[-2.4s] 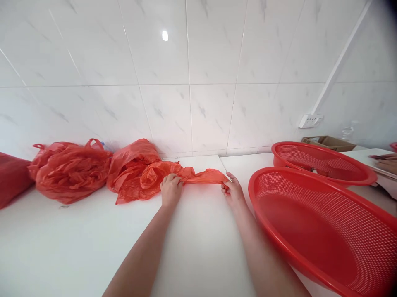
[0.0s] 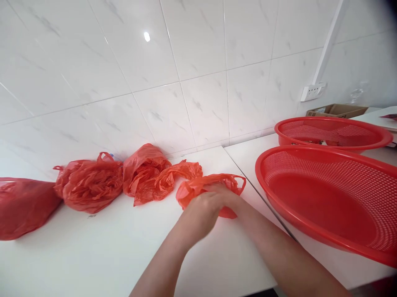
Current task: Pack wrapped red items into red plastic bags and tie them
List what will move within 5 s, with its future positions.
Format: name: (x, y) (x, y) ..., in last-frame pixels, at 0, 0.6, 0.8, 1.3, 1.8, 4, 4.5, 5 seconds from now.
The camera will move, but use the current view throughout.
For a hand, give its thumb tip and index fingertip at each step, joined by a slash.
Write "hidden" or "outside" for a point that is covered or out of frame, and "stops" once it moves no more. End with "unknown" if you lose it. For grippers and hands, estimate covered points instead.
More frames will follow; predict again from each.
red plastic bag: (210, 188) (215, 193) (214, 196) (214, 193) (208, 188) (213, 198) (212, 201) (207, 200)
red perforated plastic basket: (329, 200) (329, 200) (329, 200) (329, 200) (329, 200) (329, 200) (329, 200) (324, 183)
red perforated plastic basket: (332, 134) (332, 134) (332, 134) (332, 134) (332, 134) (232, 147) (227, 150) (227, 150)
left hand: (207, 207)/(214, 209) (201, 193)/(210, 186) (202, 208)/(211, 196) (193, 185)/(191, 178) (185, 188)/(182, 186) (183, 196)/(183, 197) stops
right hand: (207, 195)/(210, 194) (214, 175)/(215, 179) (219, 168)/(220, 180) (217, 180)/(217, 178) (216, 190)/(210, 186) (263, 140)/(264, 143) unknown

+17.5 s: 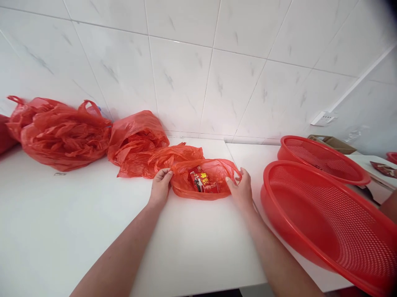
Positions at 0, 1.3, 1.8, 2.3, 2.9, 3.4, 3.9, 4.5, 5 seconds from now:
red plastic bag: (203, 180) (224, 161) (209, 188) (210, 180) (207, 179) (210, 191) (205, 200) (212, 201) (209, 201)
left hand: (173, 172)/(172, 172) (174, 113)/(178, 104) (184, 193)/(170, 165) unknown
right hand: (229, 177)/(241, 167) (280, 114)/(279, 122) (222, 184)/(237, 159) (233, 158)/(231, 158) (222, 171)/(215, 164) (226, 168)/(223, 169) (203, 177)/(199, 165) (204, 176)/(205, 177) (204, 185)/(202, 173)

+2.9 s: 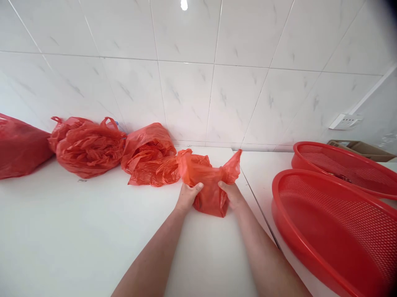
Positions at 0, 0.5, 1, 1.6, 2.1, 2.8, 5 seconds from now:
red plastic bag: (210, 189) (213, 201) (208, 211) (216, 213) (213, 212) (213, 213) hidden
left hand: (200, 182)/(196, 171) (195, 180)/(201, 178) (196, 181)/(194, 188) (215, 190)/(205, 172) (202, 182)/(205, 181) (204, 185)/(206, 183) unknown
right hand: (225, 180)/(218, 173) (230, 178)/(227, 179) (205, 187)/(202, 174) (207, 186)/(209, 186) (207, 195)/(205, 183) (211, 191)/(211, 177) unknown

